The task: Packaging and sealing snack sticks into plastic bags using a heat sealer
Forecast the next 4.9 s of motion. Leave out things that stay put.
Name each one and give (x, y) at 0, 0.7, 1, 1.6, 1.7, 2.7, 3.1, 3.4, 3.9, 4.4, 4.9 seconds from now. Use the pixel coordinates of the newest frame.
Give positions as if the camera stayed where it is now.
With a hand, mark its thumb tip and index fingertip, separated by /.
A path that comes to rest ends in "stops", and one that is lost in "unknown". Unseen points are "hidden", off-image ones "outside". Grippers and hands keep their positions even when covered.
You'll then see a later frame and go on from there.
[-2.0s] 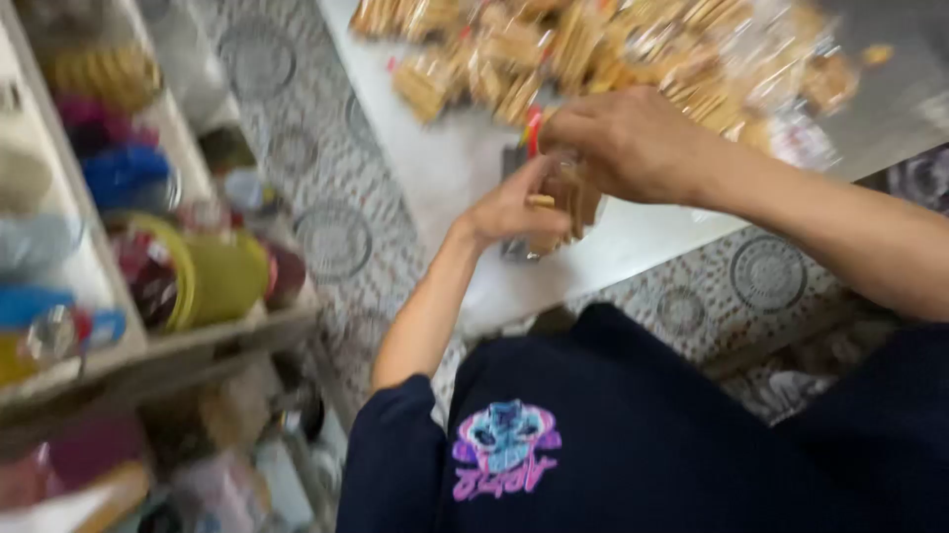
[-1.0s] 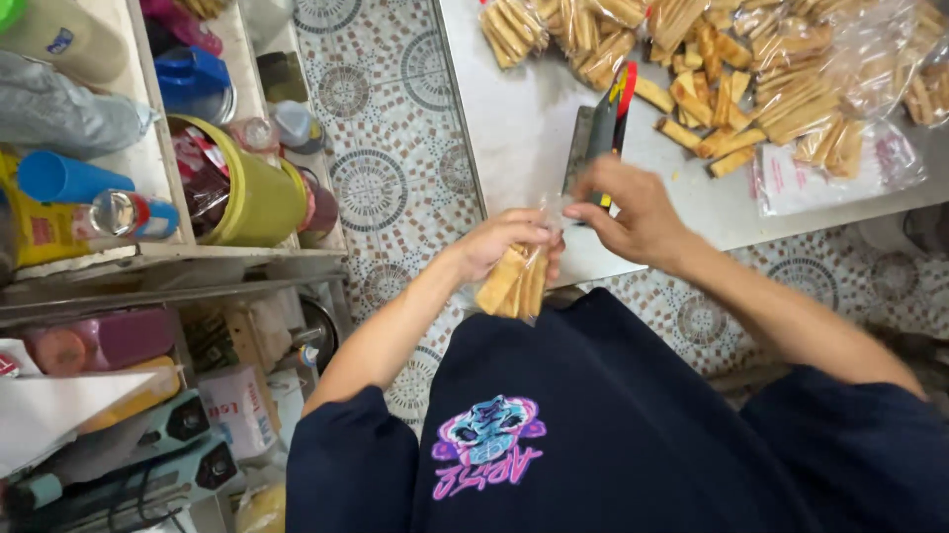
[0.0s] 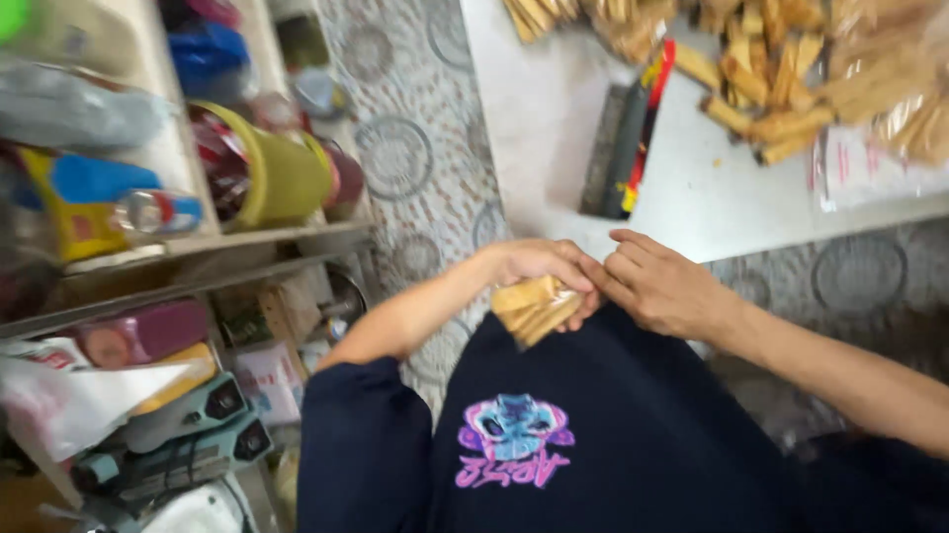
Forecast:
clear bag of snack sticks: (535, 308) (550, 182) (539, 193) (529, 202) (544, 212) (590, 212) outside outside hidden hidden hidden
clear bag of snack sticks: hidden hidden hidden hidden hidden hidden (922, 82) (890, 76) outside (637, 313) (535, 376)
left hand: (592, 290)/(596, 298) (610, 168)/(623, 180) (599, 179)/(610, 185) (548, 215)/(553, 205) (552, 246)/(557, 215) (612, 215)/(605, 217) outside outside outside (615, 323)/(628, 285) (578, 352)/(590, 355)
right hand: (607, 294)/(593, 275) (645, 199)/(640, 221) (630, 212)/(630, 231) (681, 191)/(686, 173) (664, 194)/(660, 174) (646, 231)/(636, 238) (898, 116)/outside (944, 51)/outside outside (597, 289)/(610, 282) (508, 358)/(515, 329)

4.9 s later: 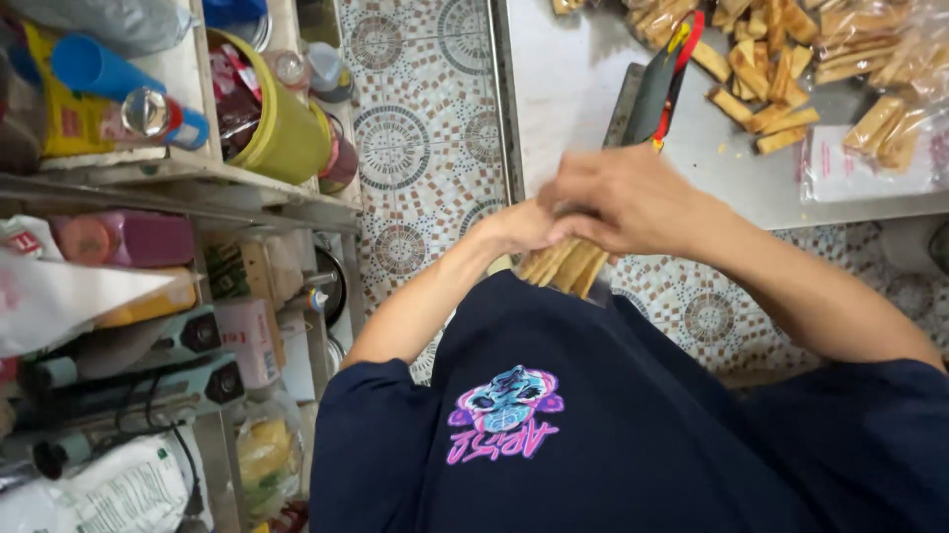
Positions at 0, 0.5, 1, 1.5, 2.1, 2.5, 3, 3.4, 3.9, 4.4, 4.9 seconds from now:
clear bag of snack sticks: (566, 266) (538, 280) (556, 253) (571, 144) (575, 190) (680, 206) hidden hidden hidden hidden hidden
clear bag of snack sticks: (887, 129) (887, 129) (887, 129) (887, 129) (887, 129) (887, 129) (918, 127) (924, 112) (906, 125) (718, 214) (631, 253)
left hand: (613, 241)/(622, 249) (596, 246)/(604, 260) (612, 225)/(607, 236) (641, 144)/(643, 143) (575, 209)/(580, 199) (688, 216)/(683, 197) unknown
right hand: (544, 238)/(553, 212) (583, 242)/(592, 231) (631, 229)/(629, 166) (660, 160)/(650, 175) (661, 152)/(667, 133) (709, 195)/(715, 207) (948, 111)/outside outside outside (759, 147)/(768, 142) (636, 176)/(656, 179)

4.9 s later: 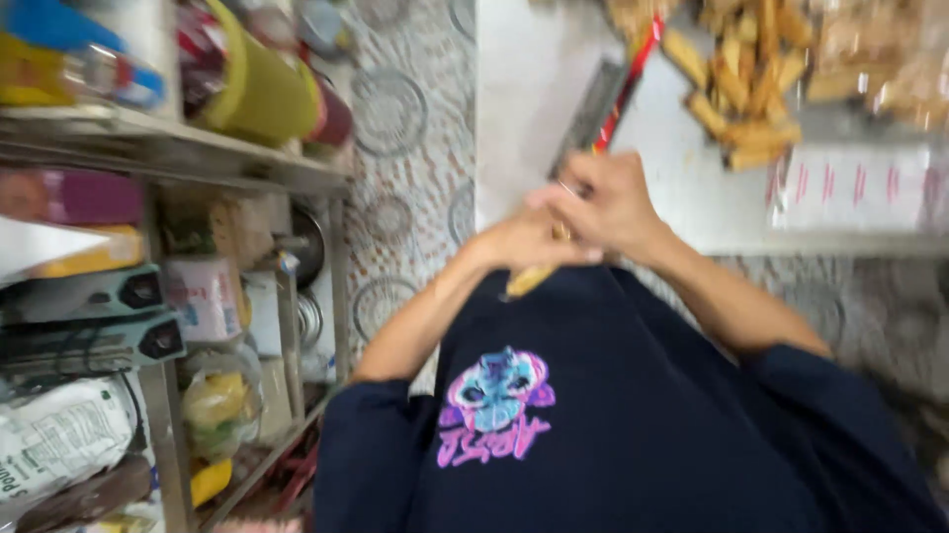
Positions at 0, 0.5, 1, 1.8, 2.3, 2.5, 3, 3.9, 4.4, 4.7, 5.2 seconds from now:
dark bag sealer with red tape: (603, 104) (603, 104) (612, 121) (717, 150) (717, 150) (677, 133) (629, 119) stops
clear bag of snack sticks: (537, 266) (576, 270) (547, 299) (629, 304) (566, 235) (556, 252) (581, 255) (602, 272) (697, 153) (705, 54) (689, 59)
left hand: (603, 247)/(606, 217) (640, 253)/(645, 266) (589, 246)/(589, 261) (680, 266)/(682, 266) (668, 220)/(658, 224) (612, 208)/(612, 213) (656, 215)/(659, 225) (676, 243)/(666, 225) (764, 159)/(736, 122) (832, 82)/(850, 4) (797, 155)/(817, 116)
right hand: (545, 188)/(571, 193) (642, 214)/(642, 209) (598, 101)/(629, 130) (715, 280)/(657, 246) (676, 203)/(682, 209) (665, 194)/(678, 182) (676, 206)/(657, 202) (715, 189)/(709, 163) (893, 139)/(895, 133) outside (938, 18)/(947, 17)

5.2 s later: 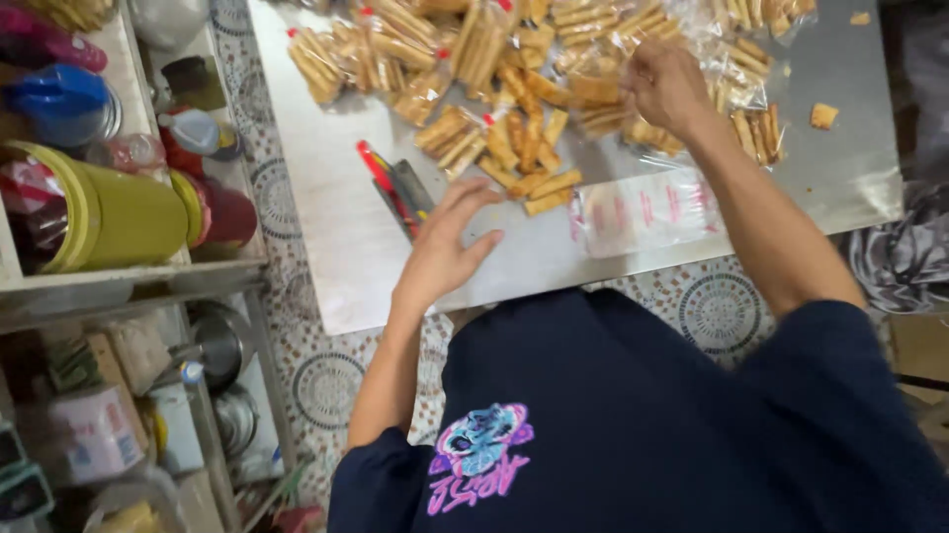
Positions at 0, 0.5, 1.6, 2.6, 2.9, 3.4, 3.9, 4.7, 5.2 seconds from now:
clear bag of snack sticks: (602, 104) (555, 160) (460, 311) (389, 335) (380, 285) (407, 330) (393, 292) (357, 271) outside
left hand: (500, 228)/(500, 195) (583, 179)/(568, 137) (479, 263)/(488, 268) (419, 287)/(423, 285) (419, 247)/(421, 249) (414, 301)/(408, 287) (411, 274)/(399, 235) (385, 251)/(394, 226) outside
right hand: (629, 77)/(635, 76) (495, 84)/(562, 106) (487, 262)/(460, 226) (428, 268)/(442, 278) (455, 239)/(458, 250) (447, 208)/(438, 201) (381, 231)/(388, 232) (379, 209)/(399, 213) (474, 165)/(444, 115)

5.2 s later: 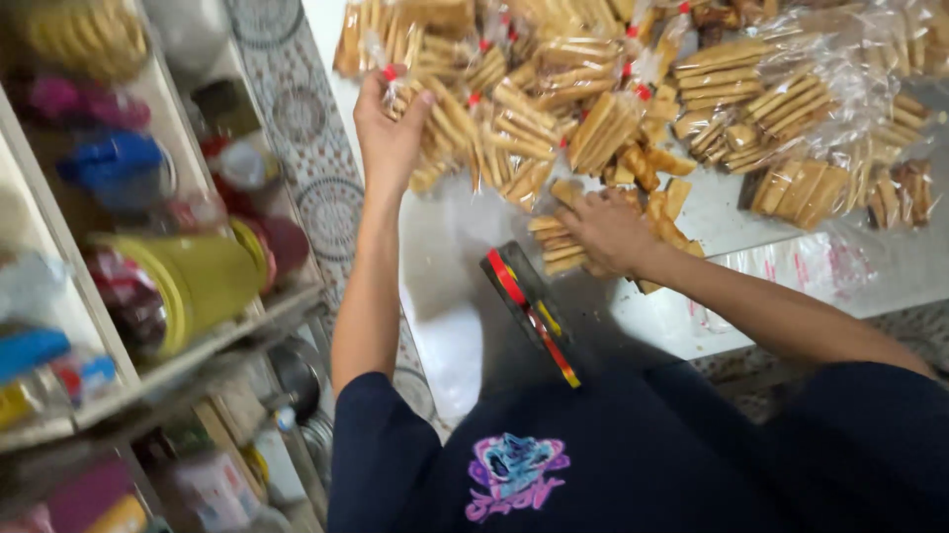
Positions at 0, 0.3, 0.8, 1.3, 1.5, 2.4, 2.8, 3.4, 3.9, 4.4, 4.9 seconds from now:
clear bag of snack sticks: (565, 241) (625, 83) hidden hidden hidden hidden hidden hidden hidden hidden hidden
clear bag of snack sticks: hidden hidden (801, 82) (766, 305) (777, 379) (588, 458) (528, 482) (499, 376) (552, 428) (691, 290) (735, 93)
clear bag of snack sticks: hidden hidden hidden hidden hidden hidden hidden hidden hidden (790, 131) (817, 105)
left hand: (423, 93)/(401, 69) outside (610, 318)/(609, 292) (823, 239)/(783, 193) (804, 341)/(824, 314) (590, 436)/(582, 431) (564, 444)/(567, 453) (550, 352)/(548, 348) (556, 431)/(552, 423) (673, 300)/(670, 287) (748, 134)/(799, 45)
right hand: (586, 257)/(553, 208) (595, 92)/outside (791, 55)/(784, 46) (748, 238)/(835, 232) (820, 309)/(883, 270) (586, 393)/(596, 401) (586, 458)/(555, 441) (575, 328)/(575, 334) (575, 435)/(549, 396) (746, 299)/(742, 296) (843, 111)/(834, 116)

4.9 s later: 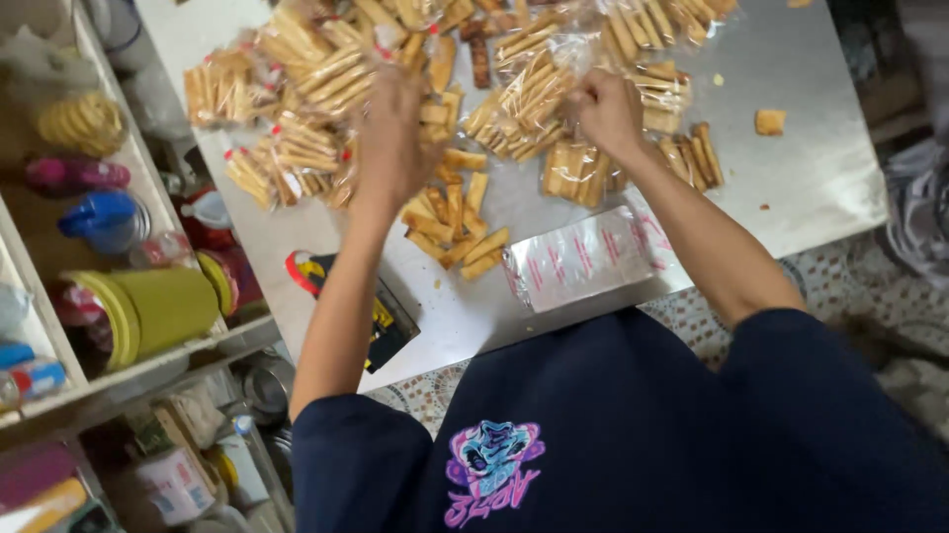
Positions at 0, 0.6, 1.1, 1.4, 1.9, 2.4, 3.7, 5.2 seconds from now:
clear bag of snack sticks: (531, 101) (382, 316) (288, 469) (271, 506) (294, 481) (308, 440) (307, 416) hidden
left hand: (444, 135)/(427, 58) (456, 236)/(400, 174) (365, 395)/(369, 388) (331, 442)/(347, 444) (351, 419)/(366, 424) (369, 390)/(378, 392) (357, 397)/(372, 389) (395, 273)/(436, 259)
right hand: (585, 101)/(577, 106) (377, 254)/(393, 262) (262, 404)/(286, 399) (261, 477)/(258, 425) (326, 438)/(329, 417) (363, 400)/(328, 388) (320, 374)/(355, 353) (294, 327)/(323, 301)

